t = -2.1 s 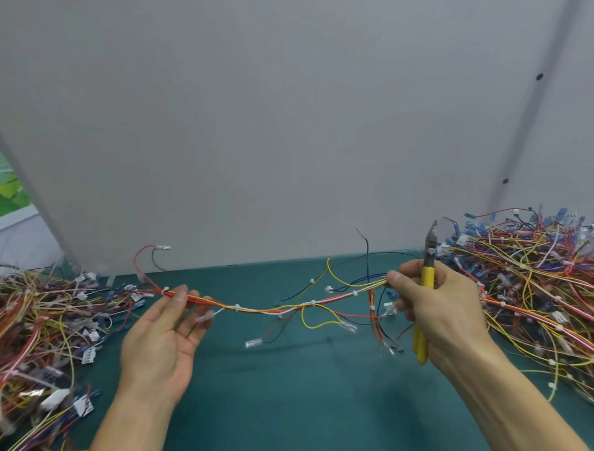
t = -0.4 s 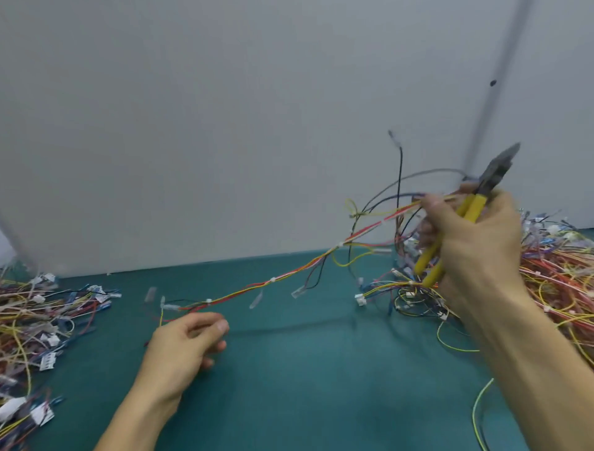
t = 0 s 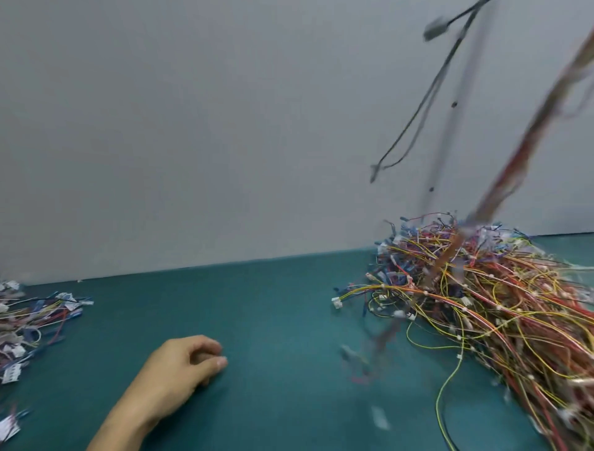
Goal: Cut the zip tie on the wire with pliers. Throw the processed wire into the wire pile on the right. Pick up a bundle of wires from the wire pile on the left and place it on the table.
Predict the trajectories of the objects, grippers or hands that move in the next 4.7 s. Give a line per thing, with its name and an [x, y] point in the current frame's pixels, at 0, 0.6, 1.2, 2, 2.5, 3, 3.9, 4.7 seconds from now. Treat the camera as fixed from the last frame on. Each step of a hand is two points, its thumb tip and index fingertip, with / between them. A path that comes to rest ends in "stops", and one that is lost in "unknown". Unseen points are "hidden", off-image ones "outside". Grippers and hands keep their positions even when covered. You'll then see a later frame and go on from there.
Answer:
yellow-handled cutting pliers: [441, 201] [444, 191] [378, 270] [464, 209] [473, 198] [484, 184] [315, 352] [313, 373]
wire harness with white connector: [422, 293] [422, 293] [387, 284] [489, 264] [476, 278] [476, 278] hidden hidden
left hand: [223, 364]/[219, 360] [225, 361]/[223, 358] [227, 359]/[226, 356] [228, 354]/[226, 355] [225, 353]/[223, 356] [229, 355]/[225, 356] [229, 362]/[226, 355] outside
right hand: [505, 33]/[529, 7] [471, 199]/[462, 200] [381, 274]/[386, 268] [481, 229]/[481, 220] unknown

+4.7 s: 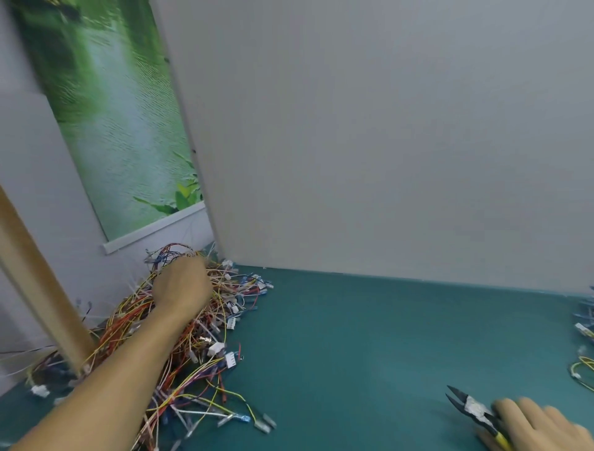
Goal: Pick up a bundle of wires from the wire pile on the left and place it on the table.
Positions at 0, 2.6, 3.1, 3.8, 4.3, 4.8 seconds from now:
yellow-handled cutting pliers: [490, 426] hidden hidden hidden outside [586, 257]
wire harness with long zip ties: hidden hidden hidden hidden [426, 283] [454, 233]

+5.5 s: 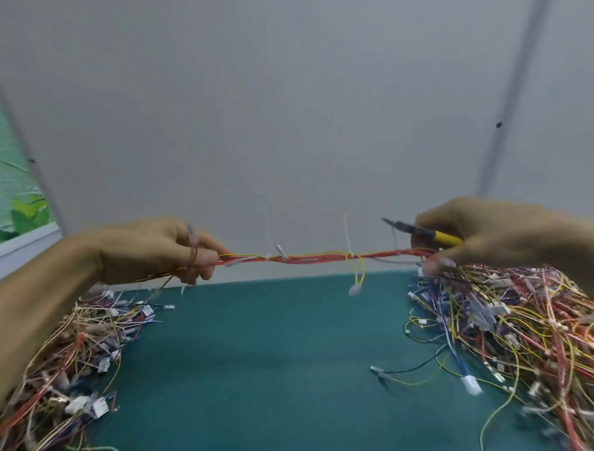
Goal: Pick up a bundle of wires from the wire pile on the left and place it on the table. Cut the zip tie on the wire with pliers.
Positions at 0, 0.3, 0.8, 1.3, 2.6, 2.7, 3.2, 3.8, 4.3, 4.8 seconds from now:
yellow-handled cutting pliers: [436, 236] [384, 255] [431, 309] [435, 358] [442, 380] [439, 373] [418, 317] [488, 380] [383, 362] [380, 379]
wire harness with long zip ties: [311, 259] [296, 282] [296, 407] [312, 410] [292, 397] [282, 392] [291, 411] [290, 419] [289, 422] outside
left hand: [225, 263]/[233, 264] [205, 289]/[225, 283] [211, 368]/[224, 373] [314, 427]/[317, 402] [327, 376]/[323, 380] [319, 367]/[318, 365] [325, 378]/[324, 384] [284, 322]/[287, 325] [188, 386]/[165, 400] [254, 383]/[255, 370]
right hand: [414, 270]/[429, 258] [393, 266]/[402, 261] [401, 324]/[400, 316] [421, 373]/[433, 377] [428, 410]/[430, 392] [419, 397]/[427, 387] [408, 341]/[414, 344] [473, 395]/[486, 391] [369, 366]/[379, 377] [363, 394]/[379, 391]

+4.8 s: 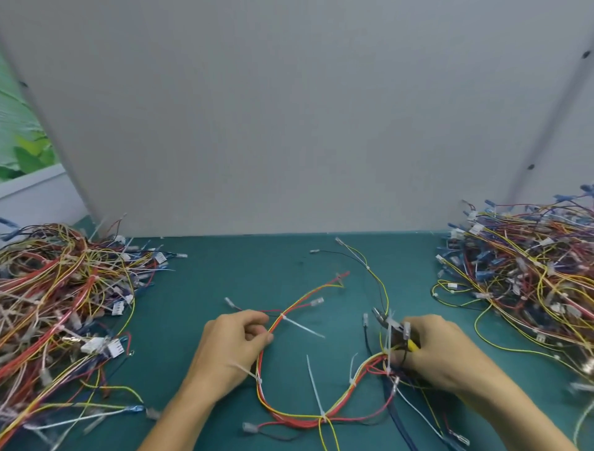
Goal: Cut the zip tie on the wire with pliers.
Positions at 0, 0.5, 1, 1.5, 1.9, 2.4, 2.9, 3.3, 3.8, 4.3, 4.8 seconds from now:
yellow-handled cutting pliers: [407, 341] [405, 334] [408, 336] [407, 340] [415, 341] [452, 319] [443, 349] [458, 344] [442, 344] [430, 359] [426, 373]
wire harness with long zip ties: [320, 419] [313, 400] [315, 403] [314, 406] [315, 406] [313, 402] [314, 402] [314, 404] [274, 392] [302, 403] [285, 400]
left hand: [271, 335]/[273, 323] [254, 329]/[271, 316] [253, 328]/[266, 316] [249, 330]/[265, 317] [248, 328]/[264, 317] [244, 325]/[257, 314] [244, 325]/[257, 314] [247, 315]/[254, 301] [392, 342]/[412, 337] [357, 343]/[377, 329] [382, 374]/[381, 376]
right hand: [387, 354]/[404, 352] [380, 352]/[397, 346] [385, 354]/[403, 347] [383, 358]/[404, 348] [402, 359]/[406, 352] [420, 328]/[421, 331] [423, 372]/[441, 367] [424, 347]/[450, 354] [419, 354]/[442, 340] [396, 365]/[434, 343] [408, 388]/[426, 359]

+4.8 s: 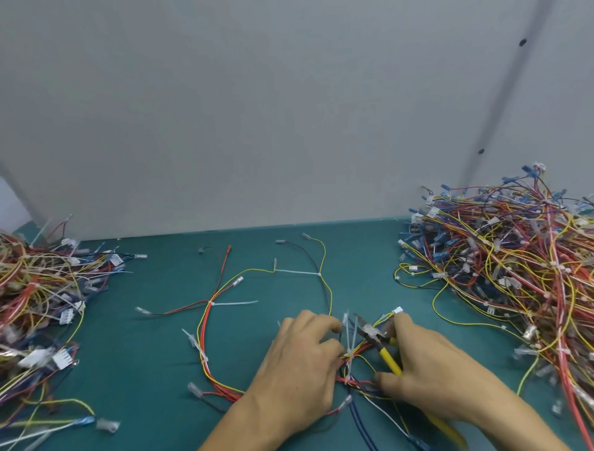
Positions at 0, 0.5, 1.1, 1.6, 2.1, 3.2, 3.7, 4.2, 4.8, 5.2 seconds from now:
yellow-handled cutting pliers: [385, 353] [402, 358] [398, 372] [394, 367] [393, 365] [417, 379] [401, 407] [393, 400] [393, 399] [392, 395]
wire harness with long zip ties: [243, 395] [325, 377] [243, 396] [242, 397] [242, 397] [295, 395] [236, 394] stops
white zip tie tails: hidden [354, 335] [352, 334] [347, 334] [346, 337] [320, 303] [345, 343] [343, 343] [340, 344] [336, 338]
left hand: [343, 358]/[344, 361] [344, 341]/[347, 333] [354, 336]/[352, 348] [345, 341]/[352, 340] [347, 341]/[356, 342] [321, 321]/[337, 325] [353, 350]/[350, 362] [351, 351]/[347, 363] [349, 351]/[345, 363] [345, 346]/[341, 359]
right hand: [368, 370]/[386, 340] [380, 357]/[404, 352] [395, 363]/[400, 359] [391, 360]/[395, 350] [433, 404]/[424, 383] [423, 385]/[423, 365] [407, 407]/[426, 397] [399, 397]/[415, 391] [403, 395]/[407, 387] [402, 391]/[408, 386]

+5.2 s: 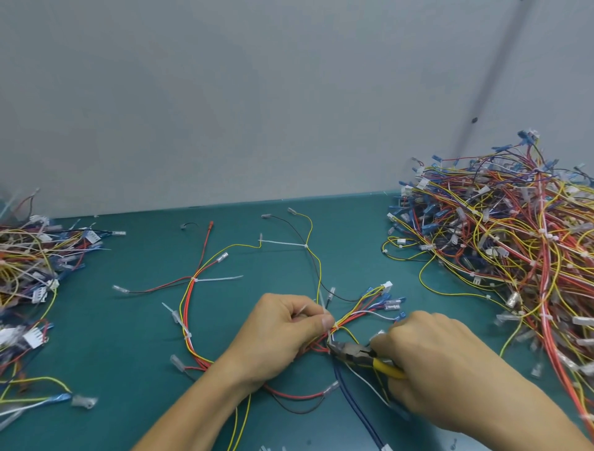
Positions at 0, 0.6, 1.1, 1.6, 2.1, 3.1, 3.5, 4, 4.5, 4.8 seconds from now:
yellow-handled cutting pliers: [376, 364] [376, 317] [283, 338] [288, 341] [296, 345] [388, 289] [362, 342] [347, 348] stops
wire harness with long zip ties: [213, 366] [247, 377] [264, 367] [272, 368] [275, 370] [311, 348] [279, 362] stops
white zip tie tails: [320, 310] [235, 252] [268, 363] [265, 359] [266, 363] [297, 323] [293, 310] stops
left hand: [330, 317]/[325, 331] [242, 266]/[248, 277] [281, 369]/[285, 340] [271, 357]/[267, 364] [273, 359]/[268, 367] [312, 351]/[311, 340] [299, 322]/[302, 337] [296, 322]/[302, 329] stops
right hand: [385, 360]/[392, 354] [375, 320]/[381, 312] [286, 352]/[281, 329] [287, 350]/[281, 333] [309, 345]/[297, 329] [371, 313]/[383, 289] [357, 344]/[352, 322] [345, 347]/[336, 328] [345, 346]/[339, 334] [342, 350]/[342, 334]

